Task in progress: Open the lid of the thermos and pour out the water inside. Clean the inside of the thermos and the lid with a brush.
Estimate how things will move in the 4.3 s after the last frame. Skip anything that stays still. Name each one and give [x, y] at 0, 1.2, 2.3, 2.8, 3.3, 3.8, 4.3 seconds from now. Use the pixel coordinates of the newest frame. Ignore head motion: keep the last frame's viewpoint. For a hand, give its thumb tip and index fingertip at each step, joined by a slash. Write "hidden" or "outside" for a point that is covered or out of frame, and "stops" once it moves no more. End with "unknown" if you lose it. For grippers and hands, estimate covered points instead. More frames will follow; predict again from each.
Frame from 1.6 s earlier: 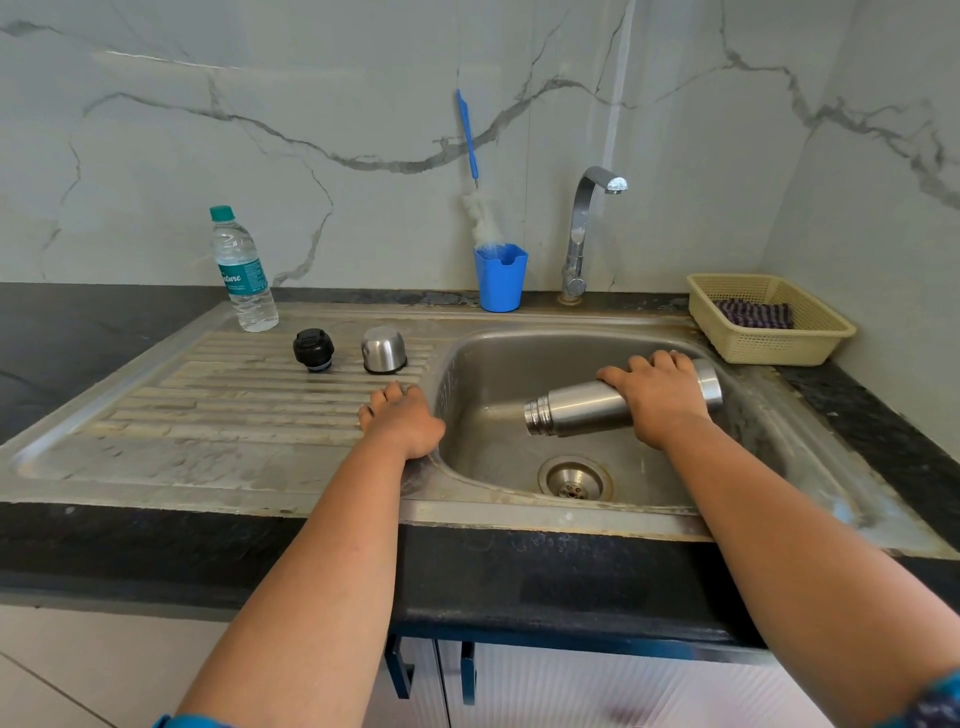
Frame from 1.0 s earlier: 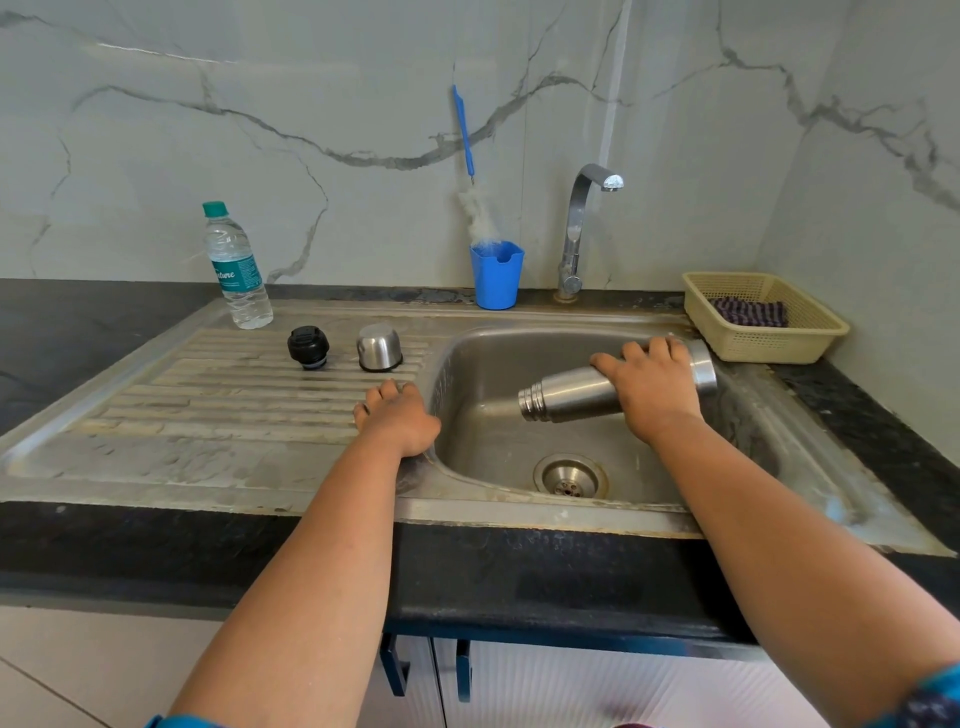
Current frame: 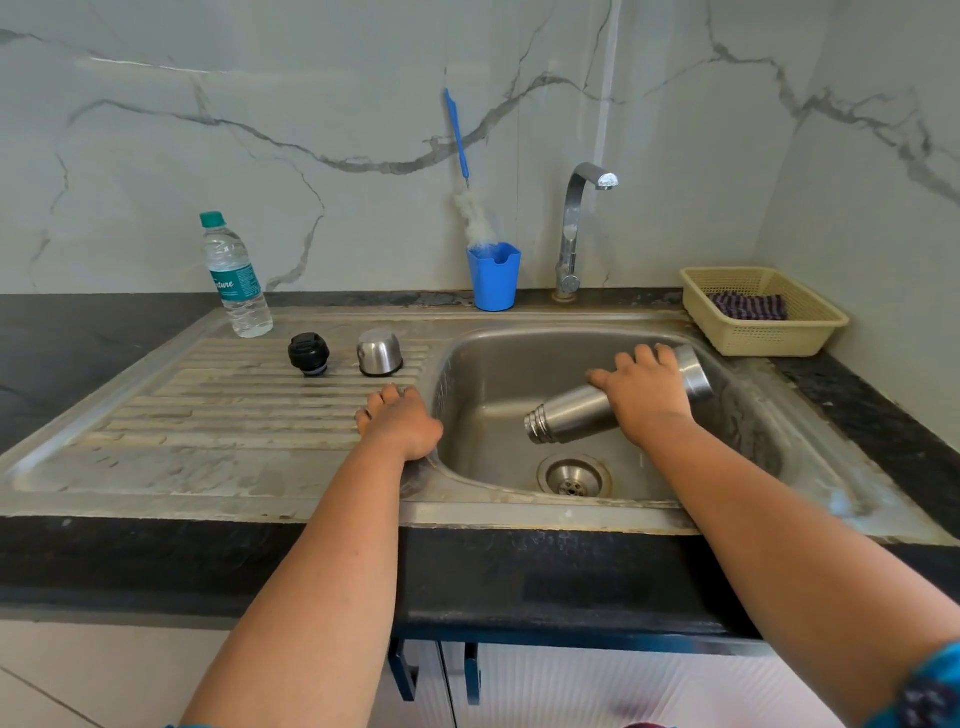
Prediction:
stainless steel thermos: [615, 398] [576, 370] [150, 292] [214, 279] [227, 286] [232, 289] [236, 289]
left hand: [434, 423]/[408, 391] [429, 383]/[417, 365] [136, 340]/[113, 288] [206, 300]/[188, 287] [220, 301]/[212, 287] [222, 308]/[215, 295] [226, 328]/[212, 301]
right hand: [620, 410]/[591, 366] [570, 410]/[592, 350] [198, 339]/[187, 344] [222, 326]/[242, 283] [238, 325]/[258, 290] [234, 322]/[263, 287] [241, 326]/[268, 281]

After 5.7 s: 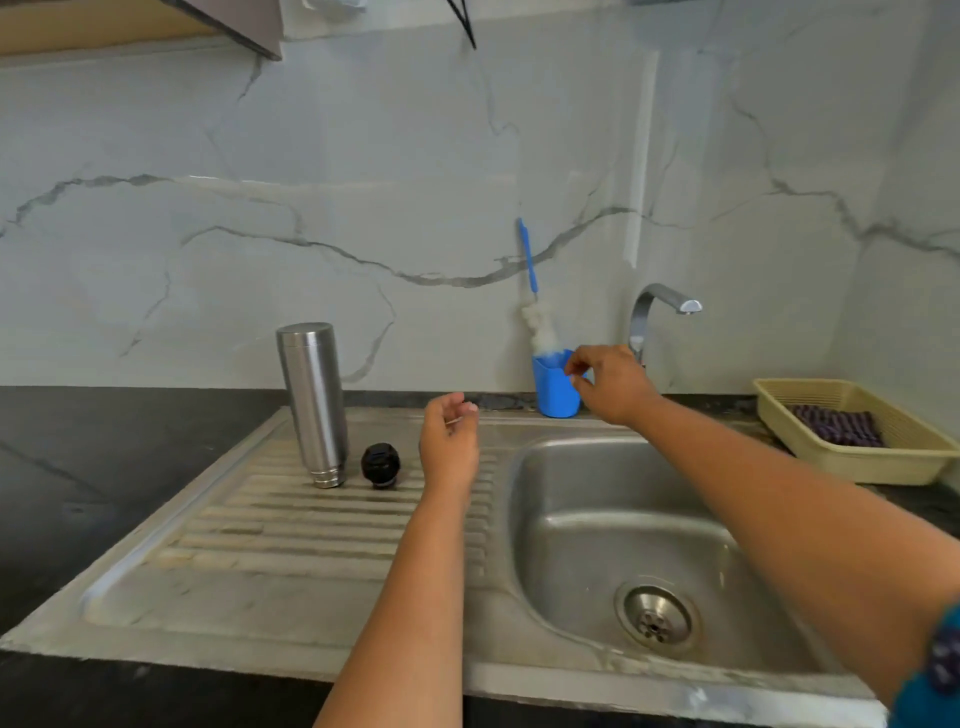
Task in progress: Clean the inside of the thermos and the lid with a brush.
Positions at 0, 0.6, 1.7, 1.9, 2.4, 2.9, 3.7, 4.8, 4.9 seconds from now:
blue and white bottle brush: [535, 297] [536, 296] [584, 255] [608, 238] [595, 294] [593, 331] [624, 397] [577, 468] [576, 476]
left hand: [474, 411]/[470, 402] [480, 423]/[479, 407] [499, 413]/[492, 396] [513, 417]/[508, 397] [539, 399]/[535, 393] [583, 310]/[618, 359] [630, 450]/[648, 478] [353, 388]/[293, 389] [350, 391]/[302, 391]
right hand: [578, 376]/[570, 375] [529, 287]/[524, 269] [587, 217]/[586, 214] [619, 197]/[619, 193] [593, 289]/[593, 280] [593, 343]/[583, 338] [618, 402]/[603, 404] [593, 496]/[575, 501] [593, 500]/[575, 509]

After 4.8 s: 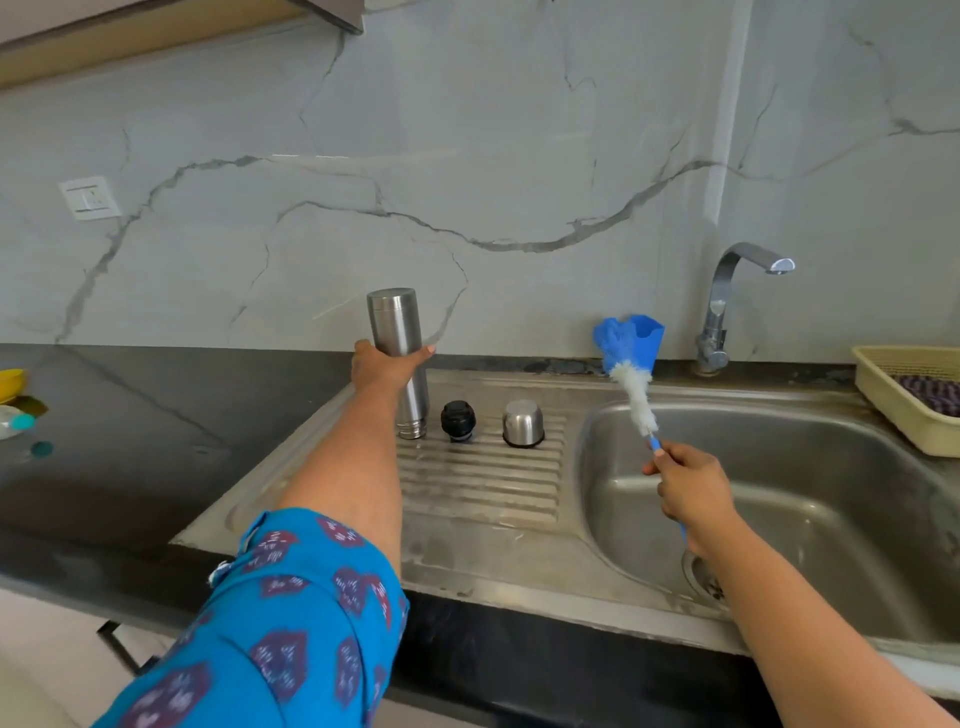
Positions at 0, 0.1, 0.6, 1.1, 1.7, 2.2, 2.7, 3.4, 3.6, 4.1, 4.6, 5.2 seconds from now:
stainless steel thermos: [402, 362] [403, 361] [407, 304] [641, 423] [604, 367] [619, 353] [630, 362] [652, 360] [630, 366] [656, 350] [649, 344] [658, 353]
blue and white bottle brush: [648, 429] [646, 436] [674, 426] [935, 528] outside outside [877, 498] [726, 448] [728, 440] [720, 450] [718, 447] [717, 460]
left hand: [433, 348]/[380, 348] [430, 350]/[388, 351] [426, 281]/[402, 296] [687, 385]/[663, 408] [629, 323]/[615, 349] [664, 321]/[629, 350] [672, 344]/[628, 361] [676, 351]/[654, 366] [659, 354]/[639, 367] [668, 359]/[659, 366] [688, 370]/[653, 365] [673, 371]/[671, 370]
right hand: [663, 455]/[645, 459] [664, 459]/[644, 467] [686, 444]/[670, 451] outside/[944, 561] outside outside [925, 546]/[927, 534] [733, 449]/[741, 457] [736, 458]/[746, 451] [728, 448]/[709, 474] [725, 449]/[721, 478] [723, 452]/[721, 482]

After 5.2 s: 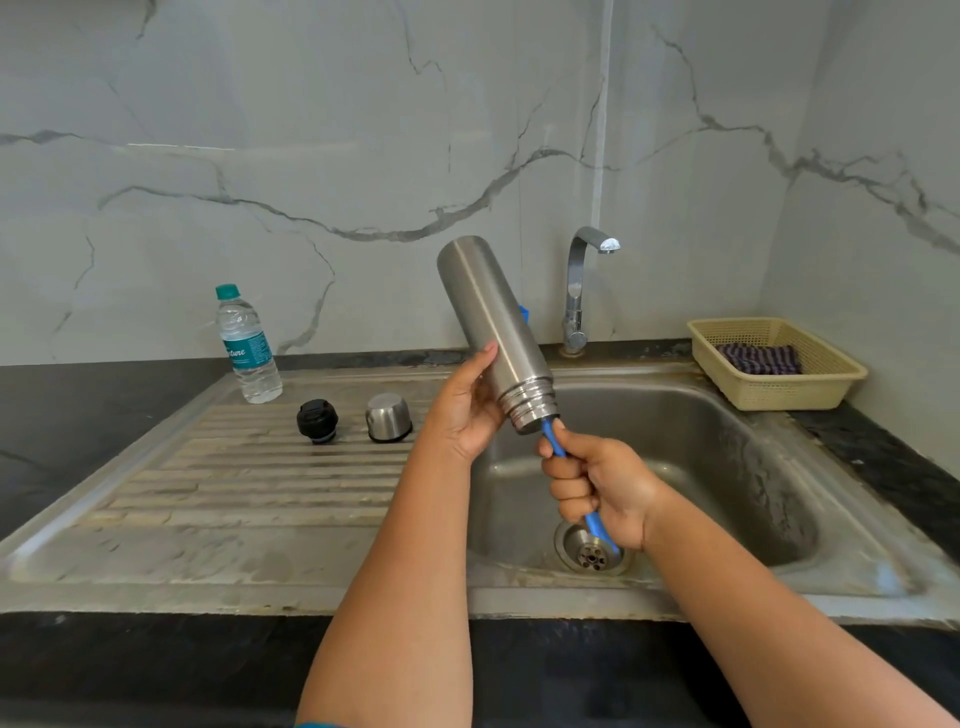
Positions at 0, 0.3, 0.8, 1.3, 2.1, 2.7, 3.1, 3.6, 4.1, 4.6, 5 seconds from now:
stainless steel thermos: [497, 332] [496, 347] [498, 343] [486, 350] [487, 346] [513, 324] [482, 327] [495, 324] [499, 330] [499, 332] [502, 325]
blue and white bottle brush: [550, 432] [572, 414] [573, 419] [569, 418] [556, 434] [577, 420] [563, 413] [562, 416] [559, 417] [566, 409] [558, 418]
left hand: [509, 348]/[515, 349] [538, 351]/[519, 350] [527, 344]/[514, 351] [516, 340]/[502, 349] [506, 349]/[499, 350] [517, 346]/[520, 343] [509, 337]/[483, 348] [504, 341]/[495, 343] [520, 343]/[506, 348] [525, 347]/[516, 351] [533, 356]/[521, 350]
right hand: [557, 423]/[552, 453] [577, 421]/[585, 442] [573, 421]/[581, 445] [575, 421]/[588, 442] [561, 422]/[546, 453] [575, 421]/[568, 450] [570, 424]/[578, 424] [574, 426]/[582, 460] [566, 430]/[574, 469] [574, 420]/[588, 454] [567, 425]/[581, 464]

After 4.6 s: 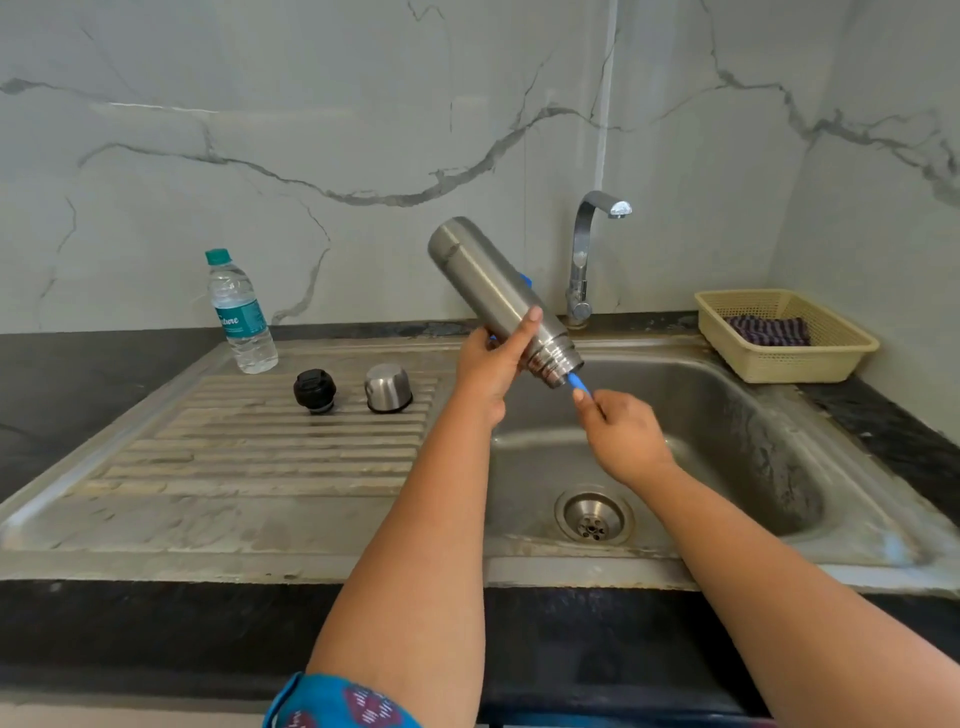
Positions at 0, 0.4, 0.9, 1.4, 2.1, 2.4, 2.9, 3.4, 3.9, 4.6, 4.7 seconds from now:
stainless steel thermos: [504, 300] [508, 292] [492, 303] [490, 331] [498, 302] [483, 312] [497, 321] [504, 318] [420, 306] [405, 317] [407, 313]
blue and white bottle brush: [573, 380] [565, 389] [568, 393] [566, 397] [566, 388] [578, 379] [584, 373] [583, 394] [555, 386] [555, 370] [557, 369]
left hand: [531, 316]/[521, 320] [540, 325]/[526, 319] [529, 312]/[512, 317] [521, 346]/[519, 339] [522, 323]/[517, 324] [521, 309]/[511, 322] [532, 320]/[527, 335] [545, 333]/[531, 331] [469, 305]/[454, 317] stops
right hand: [581, 392]/[594, 426] [573, 396]/[588, 435] [575, 398]/[591, 432] [570, 407]/[586, 444] [574, 393]/[569, 432] [586, 391]/[604, 428] [597, 384]/[614, 411] [590, 399]/[594, 429] [587, 397]/[573, 421] [592, 377]/[598, 386] [593, 377]/[600, 391]

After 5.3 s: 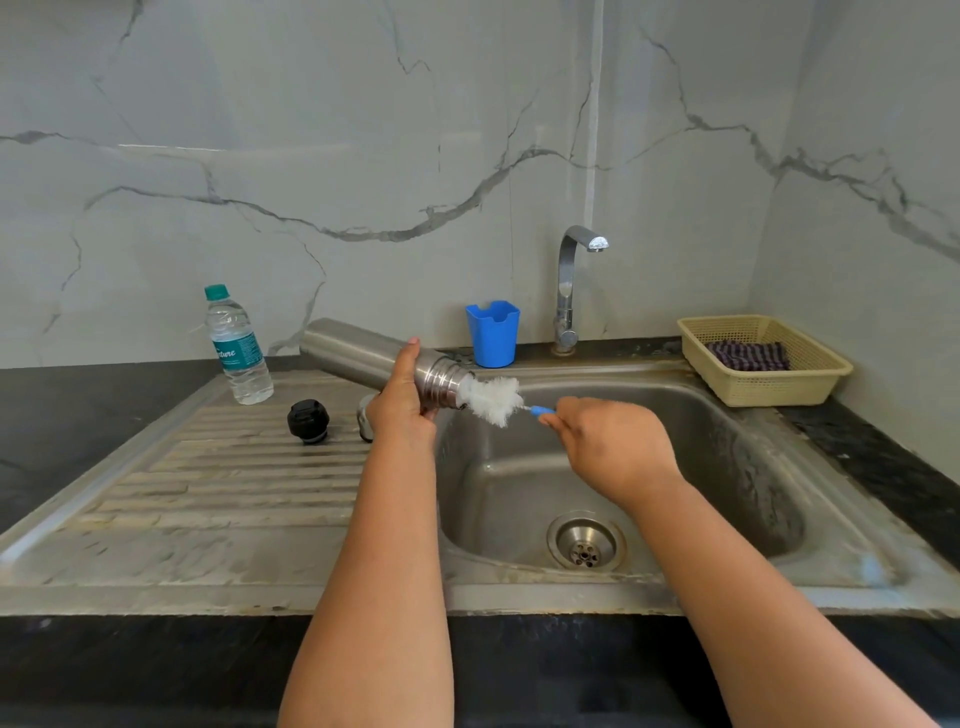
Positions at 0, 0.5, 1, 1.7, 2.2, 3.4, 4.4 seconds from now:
stainless steel thermos: [384, 363] [397, 330] [378, 325] [363, 332] [326, 366] [349, 324] [444, 352]
blue and white bottle brush: [521, 405] [541, 419] [555, 437] [562, 438] [543, 404] [571, 419] [647, 443]
left hand: [426, 340]/[422, 364] [439, 335]/[424, 344] [417, 331]/[411, 337] [403, 329]/[396, 340] [376, 333]/[361, 361] [393, 317]/[380, 336] [493, 326]/[461, 351]
right hand: [551, 414]/[577, 438] [568, 421]/[586, 459] [579, 441]/[599, 476] [592, 436]/[603, 477] [577, 406]/[601, 434] [608, 431]/[644, 469] [680, 502]/[661, 448]

